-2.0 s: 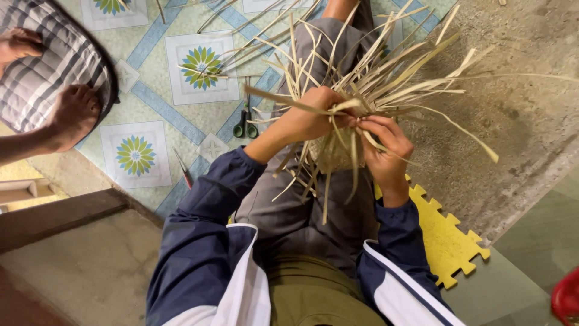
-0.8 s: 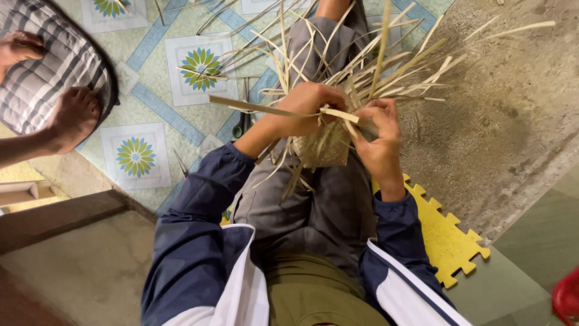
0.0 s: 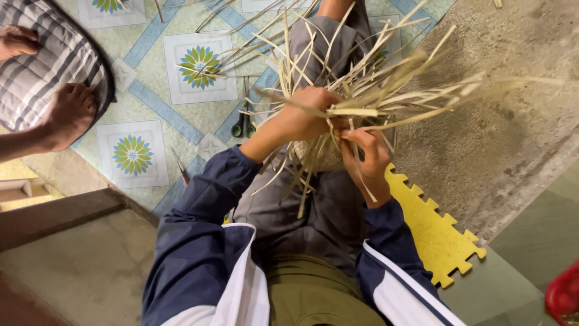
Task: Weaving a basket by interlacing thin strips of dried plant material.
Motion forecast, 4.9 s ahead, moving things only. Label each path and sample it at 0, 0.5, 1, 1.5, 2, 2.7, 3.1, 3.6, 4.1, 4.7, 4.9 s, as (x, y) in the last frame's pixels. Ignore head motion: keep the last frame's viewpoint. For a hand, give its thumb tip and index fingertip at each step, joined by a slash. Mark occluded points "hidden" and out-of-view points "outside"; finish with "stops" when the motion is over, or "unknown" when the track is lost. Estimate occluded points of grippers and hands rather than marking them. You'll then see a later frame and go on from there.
partly woven straw basket: (324, 136) (332, 137) (334, 130) (340, 129) (343, 136) (341, 137) (338, 136) (337, 136) (338, 138) stops
left hand: (347, 127)/(346, 122) (340, 126)/(357, 117) (224, 45)/(184, 34) (356, 126)/(346, 115) (354, 126)/(356, 120) (352, 122)/(356, 117) (347, 118)/(352, 117) (357, 127)/(359, 111) (353, 131)/(352, 123) (348, 136)/(341, 134) (347, 135)/(340, 135)
right hand: (339, 136)/(348, 132) (347, 129)/(364, 101) (331, 133)/(377, 93) (312, 138)/(386, 105) (359, 130)/(378, 114) (367, 119)/(373, 117) (352, 130)/(354, 130) (351, 134)/(361, 122) (359, 135)/(366, 129) (354, 120)/(365, 119) (348, 133)/(356, 126)

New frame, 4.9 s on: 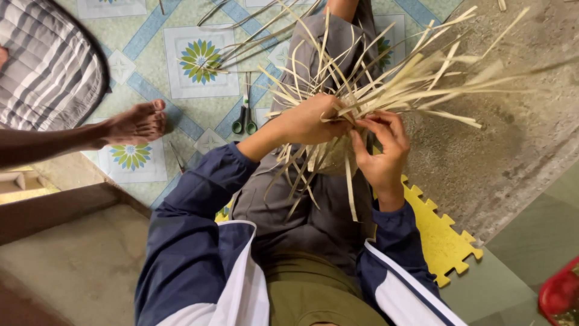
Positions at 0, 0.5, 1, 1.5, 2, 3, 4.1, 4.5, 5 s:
partly woven straw basket: (338, 138) (341, 140) (339, 142) (351, 132) (349, 133) (340, 140) (342, 143) (340, 143) (336, 140)
left hand: (350, 131)/(343, 131) (348, 138)/(356, 137) (345, 136)/(357, 133) (365, 125)/(357, 123) (349, 122)/(346, 125) (352, 131)/(355, 123) (353, 130)/(358, 130) (352, 134)/(357, 128) (359, 135)/(342, 127)
right hand: (351, 128)/(359, 122) (370, 127)/(374, 128) (354, 139)/(360, 135) (347, 149)/(349, 146) (369, 139)/(376, 127) (356, 127)/(361, 124) (368, 136)/(372, 137) (345, 135)/(363, 129) (332, 136)/(353, 141)

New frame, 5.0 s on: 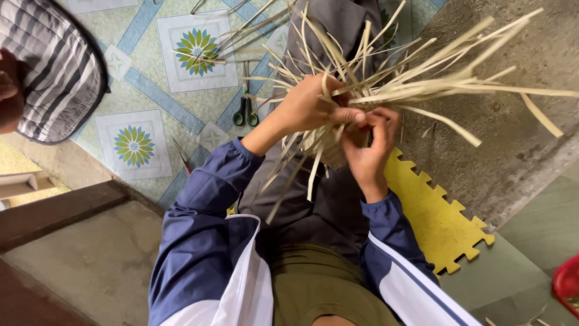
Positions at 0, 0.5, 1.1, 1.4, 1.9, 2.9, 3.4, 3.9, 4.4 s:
partly woven straw basket: (339, 127) (334, 126) (332, 129) (331, 129) (325, 123) (333, 124) (336, 124) (340, 121) (344, 116)
left hand: (362, 120)/(345, 112) (330, 115)/(326, 114) (320, 124)/(325, 125) (320, 119)/(334, 116) (328, 109)/(342, 106) (338, 107)/(337, 103) (341, 107)/(337, 106) (351, 111)/(341, 105) (345, 108)/(346, 94)
right hand: (334, 123)/(357, 127) (332, 143)/(335, 134) (333, 119)/(335, 115) (341, 117)/(347, 119) (334, 125)/(331, 129) (353, 115)/(356, 111) (353, 118)/(356, 112) (376, 116)/(381, 108) (370, 117)/(380, 110)

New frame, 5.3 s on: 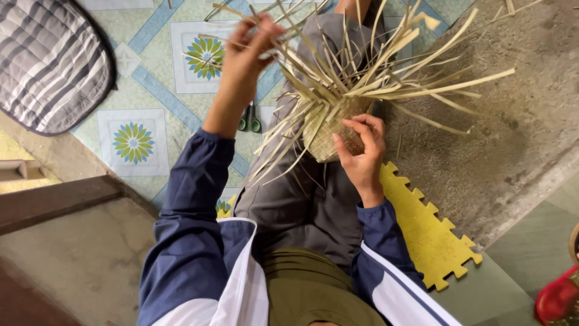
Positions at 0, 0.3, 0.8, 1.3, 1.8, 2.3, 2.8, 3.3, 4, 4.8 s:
partly woven straw basket: (337, 120) (336, 117) (334, 118) (342, 126) (348, 131) (353, 138) (353, 139) stops
left hand: (267, 36)/(268, 26) (241, 75)/(220, 66) (313, 127)/(309, 125) (328, 136)/(317, 136) (350, 124)/(339, 107) (354, 138)/(358, 131) (354, 134)/(358, 135) (355, 136)/(360, 135) (354, 139)/(356, 135) (353, 138)/(355, 136)
right hand: (335, 135)/(344, 123) (335, 134)/(345, 121) (340, 135)/(347, 118) (364, 116)/(371, 109) (376, 121)/(376, 122) (366, 131)/(382, 139) (366, 137)/(375, 137) (359, 135)/(370, 130) (351, 146)/(353, 145) (367, 137)/(372, 136)

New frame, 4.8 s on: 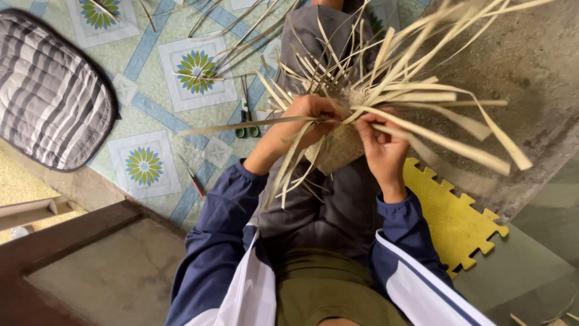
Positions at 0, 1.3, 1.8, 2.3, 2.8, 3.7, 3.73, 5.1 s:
left hand: (339, 126)/(342, 123) (336, 124)/(348, 112) (336, 124)/(339, 101) (334, 129)/(341, 112) (332, 134)/(332, 120) (321, 113)/(330, 110) (316, 103)/(333, 111) (339, 107)/(331, 107)
right hand: (357, 121)/(362, 120) (337, 137)/(337, 132) (332, 139)/(330, 125) (359, 133)/(374, 119) (391, 143)/(396, 135) (344, 133)/(339, 124) (345, 132)/(343, 122) (348, 93)/(354, 96)

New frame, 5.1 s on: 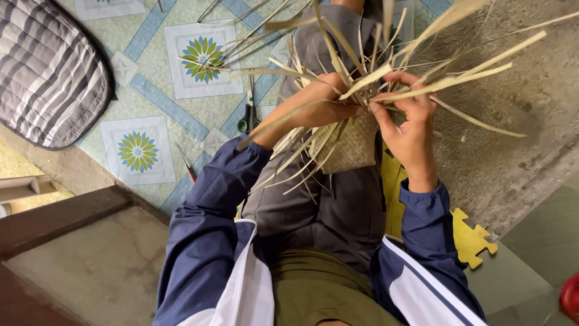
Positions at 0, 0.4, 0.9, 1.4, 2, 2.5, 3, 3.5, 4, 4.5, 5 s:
left hand: (360, 113)/(351, 112) (355, 114)/(364, 107) (365, 125)/(372, 119) (354, 122)/(368, 121) (363, 125)/(366, 116) (363, 123)/(370, 112) (355, 122)/(367, 116) (357, 127)/(367, 120) (365, 122)/(363, 109) (364, 125)/(366, 112) (350, 122)/(361, 115)
right hand: (371, 100)/(377, 103) (406, 122)/(427, 126) (370, 114)/(374, 117) (411, 107)/(433, 105) (349, 139)/(349, 136) (371, 124)/(376, 117) (381, 118)/(384, 115) (365, 129)/(373, 128) (358, 142)/(349, 139) (363, 119)/(366, 115) (384, 126)/(390, 126)

